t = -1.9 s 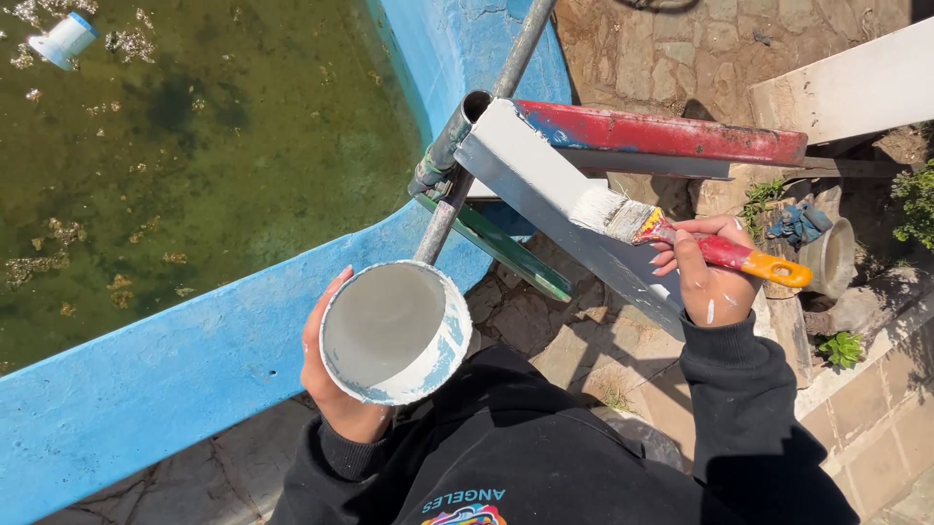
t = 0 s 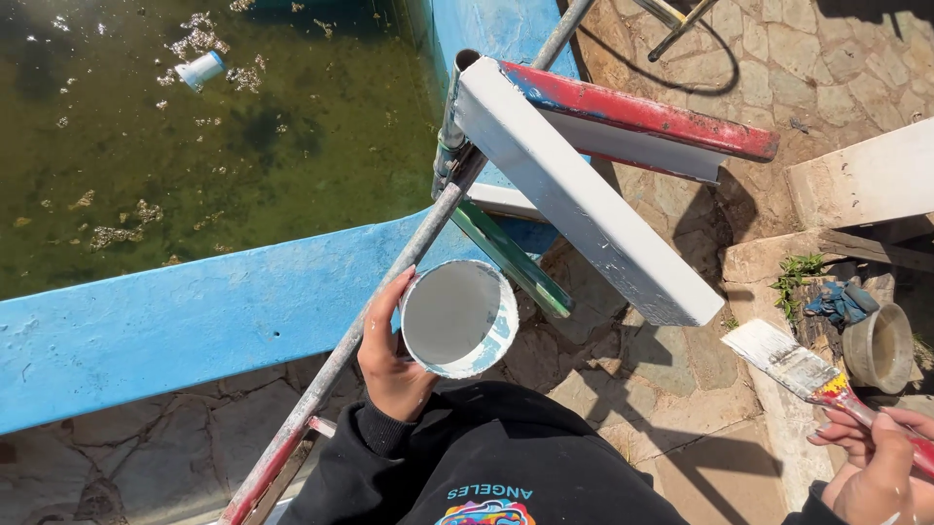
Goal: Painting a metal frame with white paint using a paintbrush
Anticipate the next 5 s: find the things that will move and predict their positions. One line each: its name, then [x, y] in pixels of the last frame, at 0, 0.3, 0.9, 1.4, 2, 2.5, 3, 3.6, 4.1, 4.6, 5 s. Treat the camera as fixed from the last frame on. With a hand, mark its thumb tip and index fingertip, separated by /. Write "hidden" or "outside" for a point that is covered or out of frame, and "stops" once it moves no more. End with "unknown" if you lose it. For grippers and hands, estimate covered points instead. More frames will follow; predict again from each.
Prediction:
small can of white paint: [458, 318] [407, 287] [345, 236] [353, 225] [348, 235] [339, 231] [349, 223] [370, 237] [385, 246] [407, 241] [414, 240]
paintbrush with red and orange handle: [849, 401] [732, 367] [408, 274] [449, 268] [391, 275] [441, 275] [442, 277] [438, 288] [451, 305] [483, 313] [508, 318]
left hand: [453, 329]/[404, 282] [407, 297]/[353, 240] [330, 247]/[309, 197] [336, 235]/[315, 183] [329, 241]/[309, 191] [332, 249]/[297, 185] [338, 246]/[301, 182] [361, 263]/[329, 198] [375, 273]/[346, 205] [399, 273]/[369, 209] [406, 268]/[373, 210]

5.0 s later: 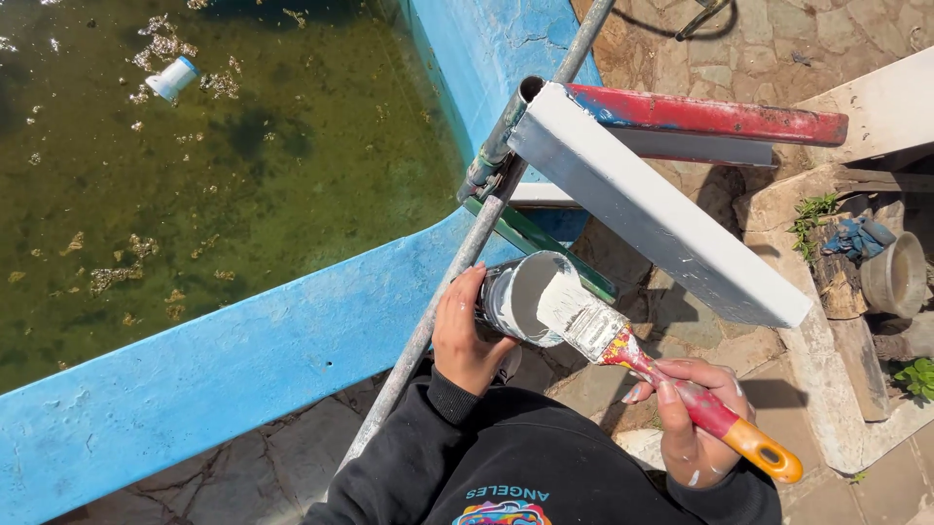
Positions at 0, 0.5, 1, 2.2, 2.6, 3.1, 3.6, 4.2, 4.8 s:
small can of white paint: [528, 298] [548, 270] [534, 248] [419, 284] [427, 287] [422, 289] [426, 294] [429, 300] [435, 309]
paintbrush with red and orange handle: [654, 375] [648, 355] [632, 332] [555, 192] [535, 185] [529, 204] [521, 201] [536, 206] [537, 195]
left hand: [521, 324]/[484, 274] [546, 306]/[502, 261] [533, 283]/[486, 246] [425, 313]/[368, 275] [435, 314]/[374, 278] [431, 315]/[367, 279] [432, 320]/[370, 282] [432, 322]/[373, 284] [440, 331]/[380, 291]
right hand: [666, 386]/[666, 371] [638, 379]/[663, 365] [628, 355]/[628, 339] [553, 211]/[549, 203] [534, 203]/[533, 192] [528, 220]/[526, 209] [519, 216]/[518, 205] [534, 224]/[532, 215] [534, 211]/[531, 200]

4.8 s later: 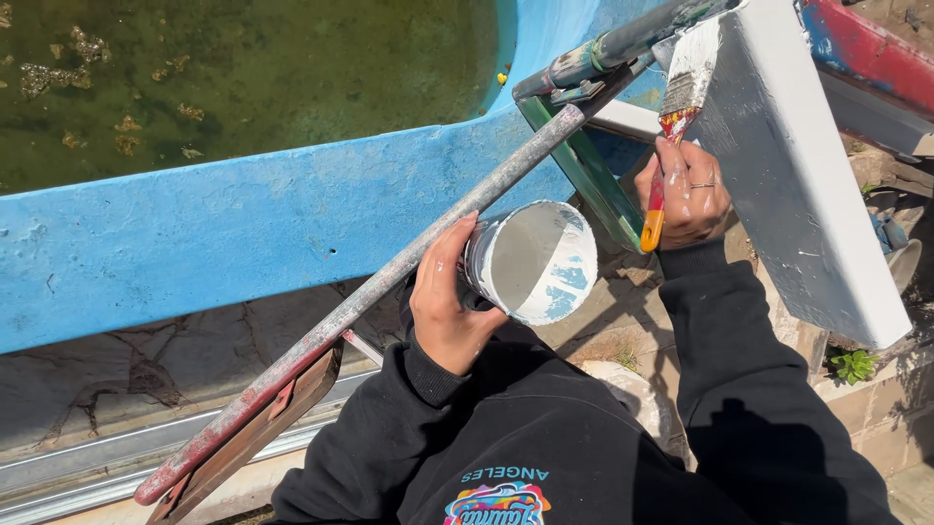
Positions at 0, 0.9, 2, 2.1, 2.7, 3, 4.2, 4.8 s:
small can of white paint: [533, 262] [547, 270] [546, 268] [552, 270] [563, 279] [552, 277] [525, 269] [535, 264]
paintbrush with red and orange handle: [671, 139] [741, 306] [743, 276] [752, 303] [799, 366] [803, 335] [746, 290] [757, 359]
left hand: [527, 287]/[471, 226] [539, 296]/[490, 230] [545, 298]/[492, 223] [550, 304]/[500, 227] [550, 306]/[522, 230] [553, 316]/[506, 234] [528, 305]/[483, 225] [539, 302]/[499, 220]
right hand: [660, 157]/[662, 143] [728, 312]/[731, 301] [731, 286]/[732, 274] [745, 315]/[744, 302] [738, 387]/[778, 369] [752, 423]/[768, 327] [737, 298]/[742, 293] [744, 362]/[756, 356]

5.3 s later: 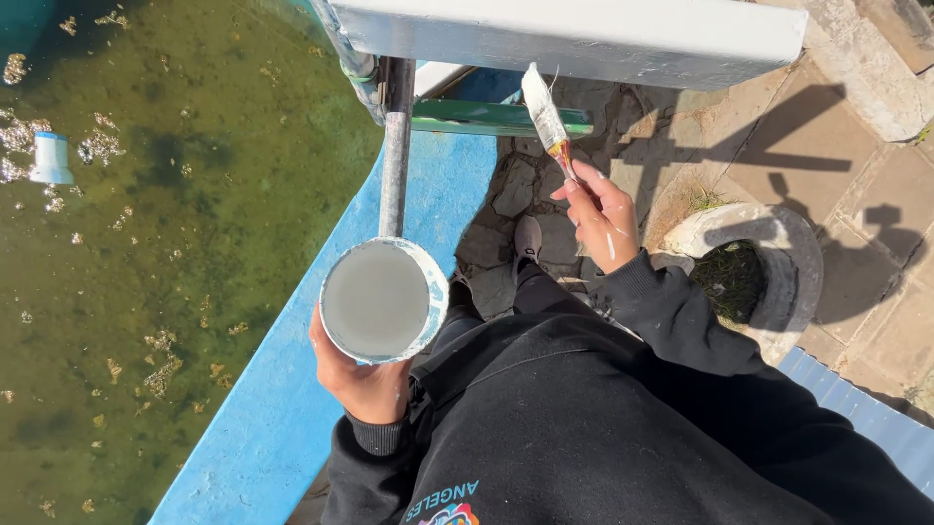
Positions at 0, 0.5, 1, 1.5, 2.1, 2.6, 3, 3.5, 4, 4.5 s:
small can of white paint: [384, 300] [391, 288] [383, 308] [380, 304] [383, 286] [351, 310] [348, 298] [377, 283] [407, 275] [445, 268]
paintbrush with red and orange handle: [566, 163] [737, 174] [501, 130] [611, 133] [776, 159] [412, 74] [632, 129] [568, 88] [856, 147] [887, 150]
left hand: [417, 321]/[326, 294] [419, 314]/[334, 281] [411, 326]/[324, 302] [410, 325]/[319, 298] [407, 312]/[315, 281] [376, 318]/[286, 316] [371, 309]/[280, 304] [398, 296]/[308, 279] [421, 297]/[338, 267] [457, 292]/[373, 259]
right hand: [575, 181]/[574, 163] [730, 186]/[735, 181] [493, 153]/[499, 146] [614, 147]/[615, 138] [760, 202]/[781, 168] [446, 115]/[425, 80] [634, 169]/[628, 124] [589, 130]/[575, 85] [852, 191]/[855, 142] [916, 184]/[897, 151]

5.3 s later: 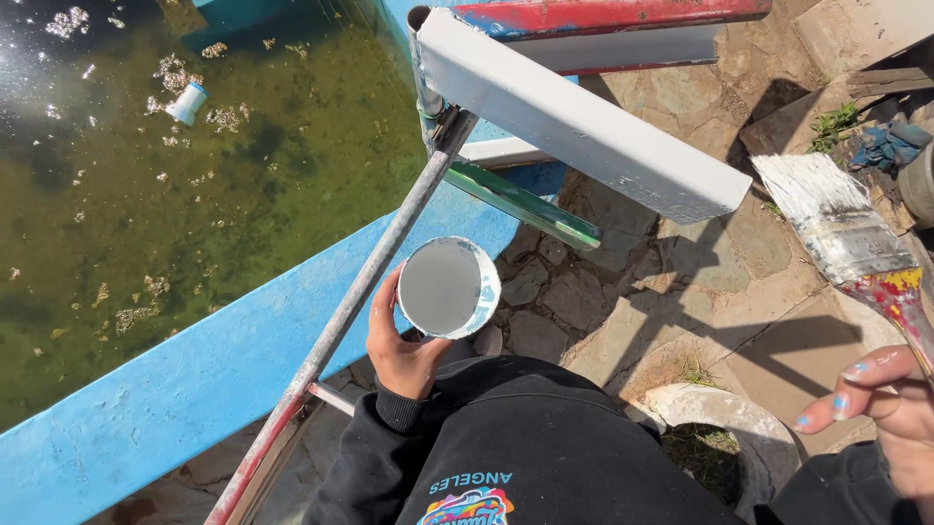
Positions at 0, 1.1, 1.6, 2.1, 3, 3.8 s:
small can of white paint: [448, 289] [556, 363] [550, 370] [515, 354] [519, 325] [542, 307]
paintbrush with red and orange handle: [897, 299] [625, 384] [609, 381] [644, 354] [660, 361] [683, 354]
left hand: [458, 318]/[398, 272] [544, 374]/[499, 330] [531, 381]/[495, 335] [505, 363]/[459, 327] [522, 357]/[472, 301] [536, 341]/[494, 285]
right hand: outside/[863, 375] [618, 386]/[632, 362] [595, 385]/[609, 354] [670, 356]/[662, 337] [689, 370]/[674, 348] [718, 372]/[700, 346]

